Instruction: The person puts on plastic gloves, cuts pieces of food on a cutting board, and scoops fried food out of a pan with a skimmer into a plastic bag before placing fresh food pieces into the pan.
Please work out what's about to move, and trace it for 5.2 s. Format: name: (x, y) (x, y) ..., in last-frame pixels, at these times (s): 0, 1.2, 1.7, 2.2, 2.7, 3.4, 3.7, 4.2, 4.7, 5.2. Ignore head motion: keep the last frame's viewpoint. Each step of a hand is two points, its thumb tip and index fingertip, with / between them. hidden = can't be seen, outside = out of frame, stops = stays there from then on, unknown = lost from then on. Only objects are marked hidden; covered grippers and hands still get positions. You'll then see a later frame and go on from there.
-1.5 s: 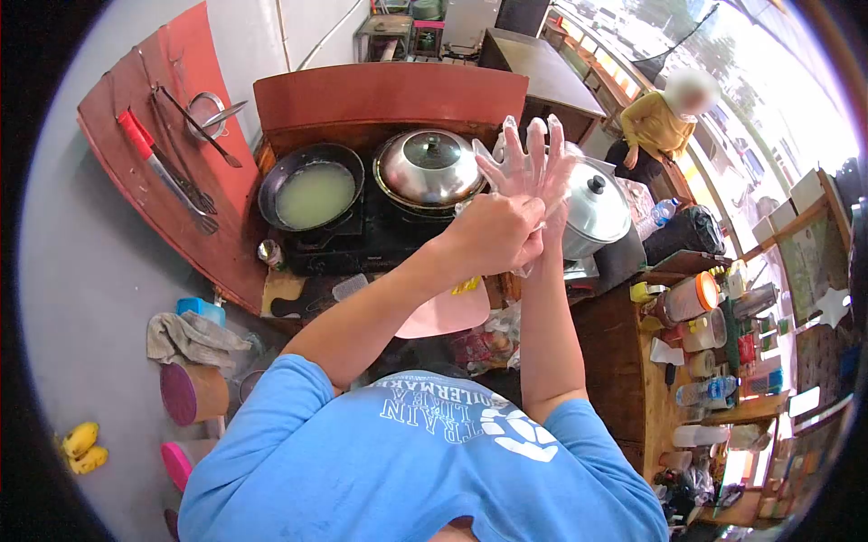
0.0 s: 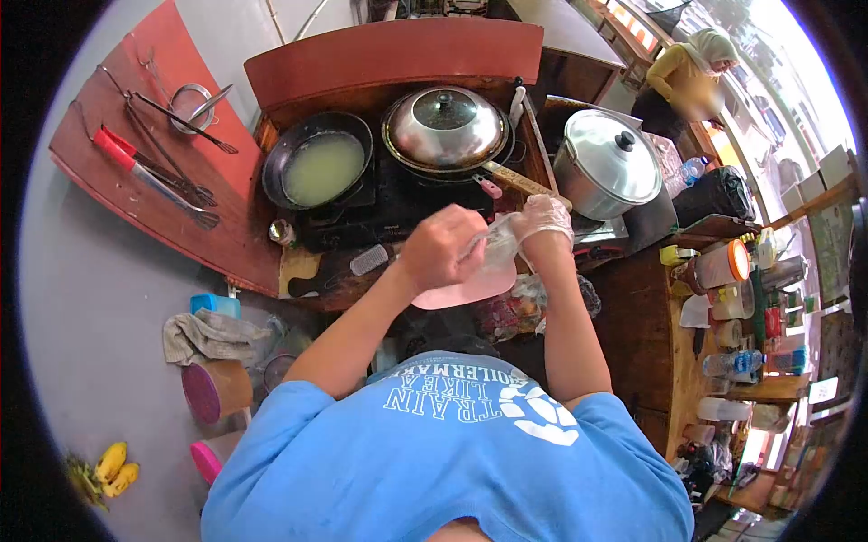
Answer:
red-printed clear food packet: hidden hidden hidden (370, 474) (370, 474) (385, 495) (368, 454) (490, 266) (494, 238) (477, 234)
left hand: (477, 244)/(484, 231) (481, 193)/(498, 174) (371, 280)/(398, 256) (403, 480)/(406, 479) (387, 465)/(387, 466) (401, 493)/(393, 493) (388, 456)/(371, 450) (470, 284)/(449, 266) (480, 246)/(476, 242) (462, 244)/(458, 237)
right hand: (521, 216)/(530, 215) (461, 272)/(461, 267) (436, 366)/(432, 359) (441, 412)/(430, 407) (435, 388)/(429, 384) (421, 407)/(412, 400) (414, 413)/(393, 399) (495, 276)/(476, 262) (497, 253)/(489, 242) (473, 255)/(472, 253)

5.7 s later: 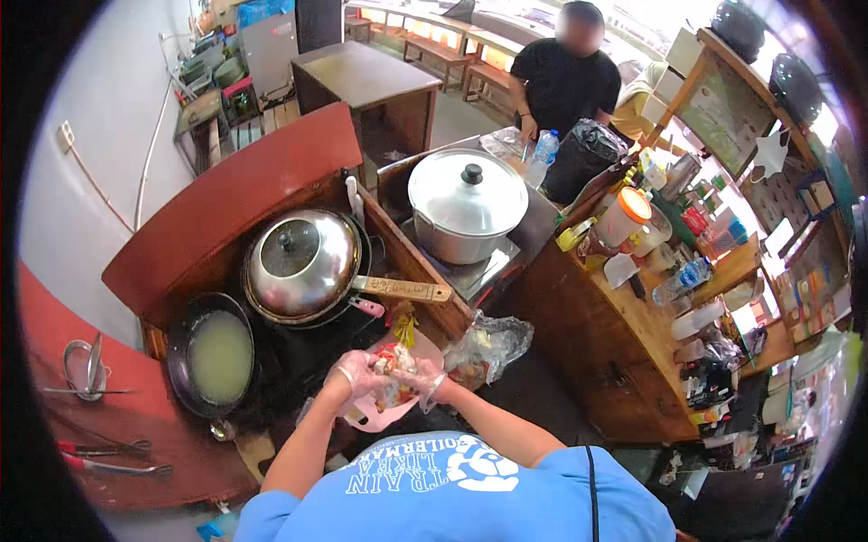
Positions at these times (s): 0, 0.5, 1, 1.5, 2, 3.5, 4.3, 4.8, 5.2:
red-printed clear food packet: (393, 373) (394, 382) (392, 388) (388, 381) (371, 372) (367, 375) (417, 375) (418, 376) (402, 375)
left hand: (386, 380)/(385, 373) (393, 392)/(392, 382) (385, 404)/(381, 394) (384, 387)/(384, 383) (379, 392)/(375, 385) (368, 384)/(370, 378) (373, 384)/(371, 377) (359, 386)/(352, 370) (395, 375)/(394, 369)
right hand: (395, 386)/(395, 370) (390, 371)/(392, 374) (382, 373)/(383, 375) (401, 376)/(387, 384) (380, 376)/(380, 369) (374, 360)/(372, 355) (428, 366)/(426, 367) (430, 373)/(426, 372) (410, 375)/(407, 368)

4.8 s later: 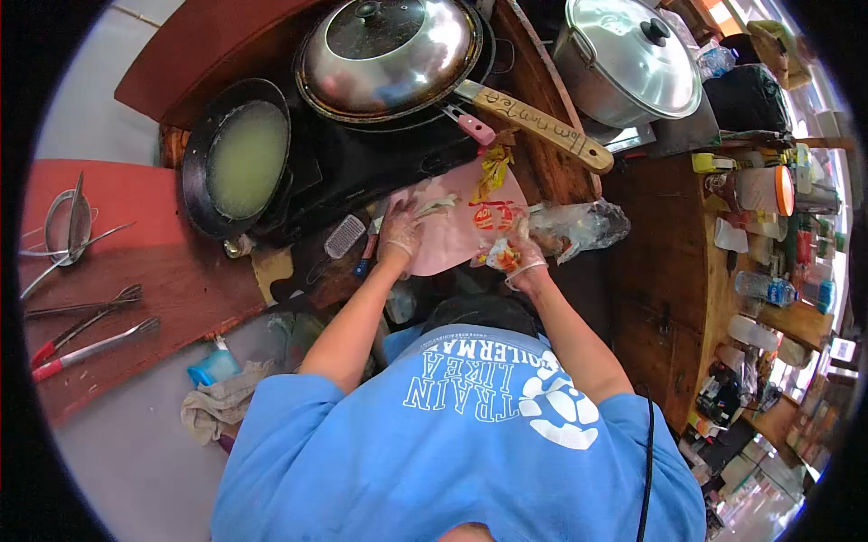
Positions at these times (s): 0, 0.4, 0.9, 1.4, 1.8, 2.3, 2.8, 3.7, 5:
red-printed clear food packet: (498, 236) (484, 232) (464, 238) (411, 308) (424, 429) (423, 442) hidden hidden hidden
red-printed clear food packet: hidden hidden hidden hidden (405, 439) (405, 439) (404, 456) (405, 452) (419, 456)
crumpled clear plastic bag: hidden hidden hidden (400, 442) (400, 442) (400, 442) (394, 446) (400, 440) (400, 418)
left hand: (416, 220)/(414, 197) (472, 227)/(473, 217) (464, 233)/(456, 232) (399, 348)/(380, 340) (428, 420)/(430, 415) (431, 440)/(425, 439) (405, 484)/(405, 484) (409, 471)/(405, 471) (420, 478)/(413, 474)
right hand: (510, 233)/(504, 230) (487, 230)/(486, 218) (464, 234)/(461, 223) (430, 294)/(423, 291) (457, 431)/(437, 428) (415, 442)/(414, 439) (384, 464)/(381, 458) (395, 447)/(392, 439) (378, 412)/(377, 409)

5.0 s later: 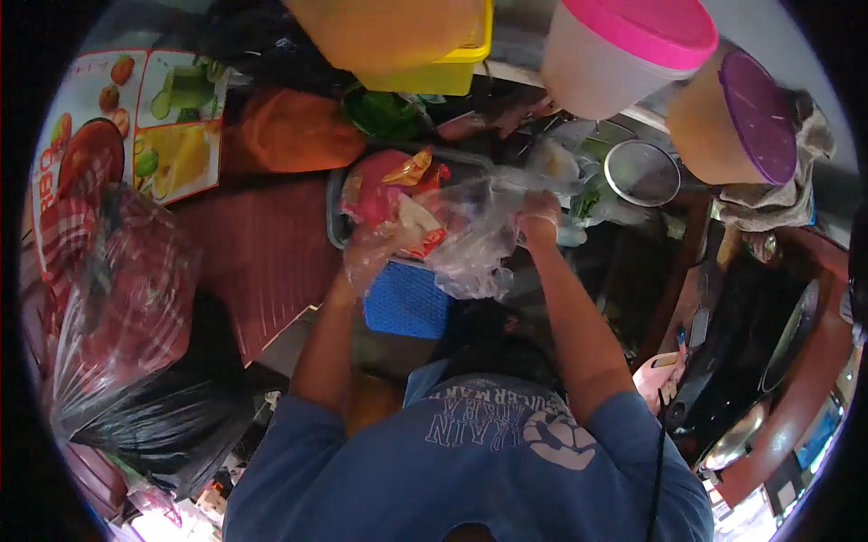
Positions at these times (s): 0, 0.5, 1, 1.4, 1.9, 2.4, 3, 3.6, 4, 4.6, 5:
red-printed clear food packet: (416, 228) (408, 209) (371, 187) (367, 191) (352, 215) (510, 257) (595, 429) (581, 424) (609, 415) (614, 409) (628, 395)
crumpled clear plastic bag: (477, 210) (468, 222) (472, 248) (483, 183) (439, 201) stops
pink and yellow noodle packet: (382, 184) (382, 184) (377, 167) (386, 175) (382, 182) stops
pale food stick: (668, 392) (668, 392) (668, 392) (668, 392) (668, 392) (668, 392) (668, 392) (665, 396) (665, 391) (622, 390) (422, 275)
left hand: (399, 244)/(406, 228) (400, 213)/(402, 199) (371, 176)/(368, 161) (380, 192)/(373, 178) (363, 224)/(356, 200) (511, 267)/(515, 255) (660, 413)/(667, 404) (661, 408)/(664, 401) (655, 395)/(671, 398) (620, 394)/(622, 385) (428, 279)/(424, 276)
right hand: (524, 209)/(526, 208) (518, 233)/(515, 225) (495, 259)/(500, 245) (489, 197)/(492, 194) (440, 208)/(443, 190) (529, 281)/(522, 271) (615, 451)/(613, 438) (598, 450)/(596, 439) (622, 435)/(622, 427) (630, 414)/(636, 401) (639, 401)/(642, 389)

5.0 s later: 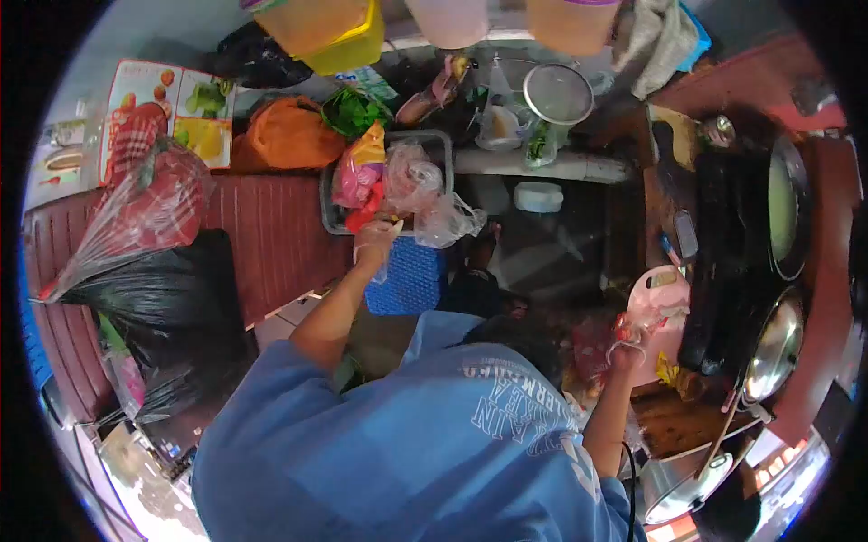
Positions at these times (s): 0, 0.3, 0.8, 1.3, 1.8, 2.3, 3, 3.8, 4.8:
red-printed clear food packet: hidden hidden hidden hidden (350, 183) (346, 179) (339, 172) (342, 189) (428, 318)
red-printed clear food packet: (633, 329) (625, 325) (624, 317) (626, 292) (617, 283) (621, 289) (589, 265) (573, 256) (663, 360)
pink and yellow noodle packet: (359, 169) (359, 169) (357, 170) (316, 164) (282, 191) (317, 164) (410, 170) stops
left hand: (398, 227)/(396, 229) (395, 208)/(392, 204) (353, 201)/(344, 201) (301, 206)/(296, 200) (272, 227)/(270, 231) (308, 194)/(306, 197) (358, 175)/(348, 179) (331, 189)/(334, 188) (664, 364)/(683, 345)
right hand: (644, 326)/(645, 315) (640, 320)/(638, 309) (636, 315)/(633, 300) (632, 289)/(637, 272) (623, 280)/(631, 260) (628, 282)/(628, 268) (594, 260)/(588, 256) (577, 250)/(571, 247) (662, 366)/(662, 347)

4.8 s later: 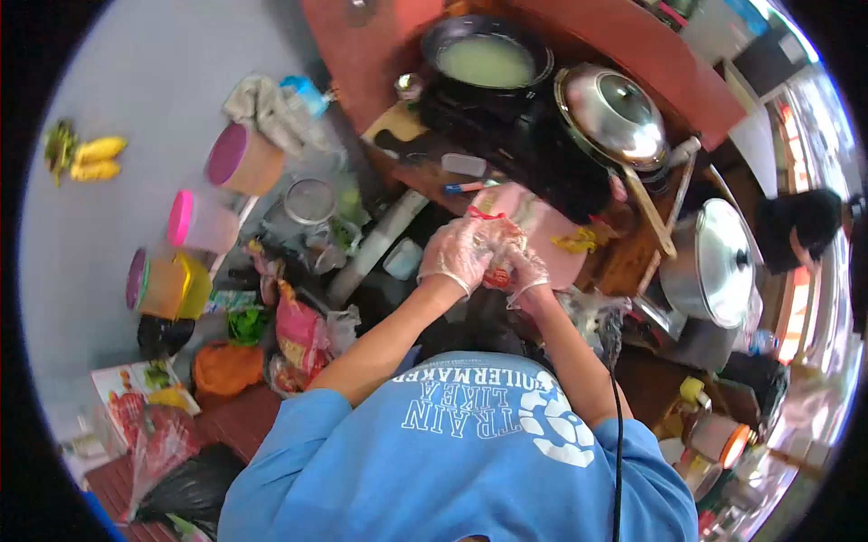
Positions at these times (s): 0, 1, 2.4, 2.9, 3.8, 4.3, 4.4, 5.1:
red-printed clear food packet: (496, 247) (549, 232) (536, 232) (533, 225) (530, 237) (546, 226) (543, 226) (525, 271)
left hand: (484, 249)/(477, 224) (571, 240)/(569, 229) (546, 232)/(541, 230) (539, 219)/(541, 215) (532, 229)/(537, 229) (542, 209)/(544, 210) (545, 204)/(546, 204) (526, 198)/(532, 190)
right hand: (510, 249)/(503, 240) (536, 253)/(549, 243) (556, 231)/(540, 236) (541, 227)/(549, 219) (540, 227)/(541, 216) (565, 226)/(561, 236) (563, 231)/(560, 243) (544, 263)/(542, 272)

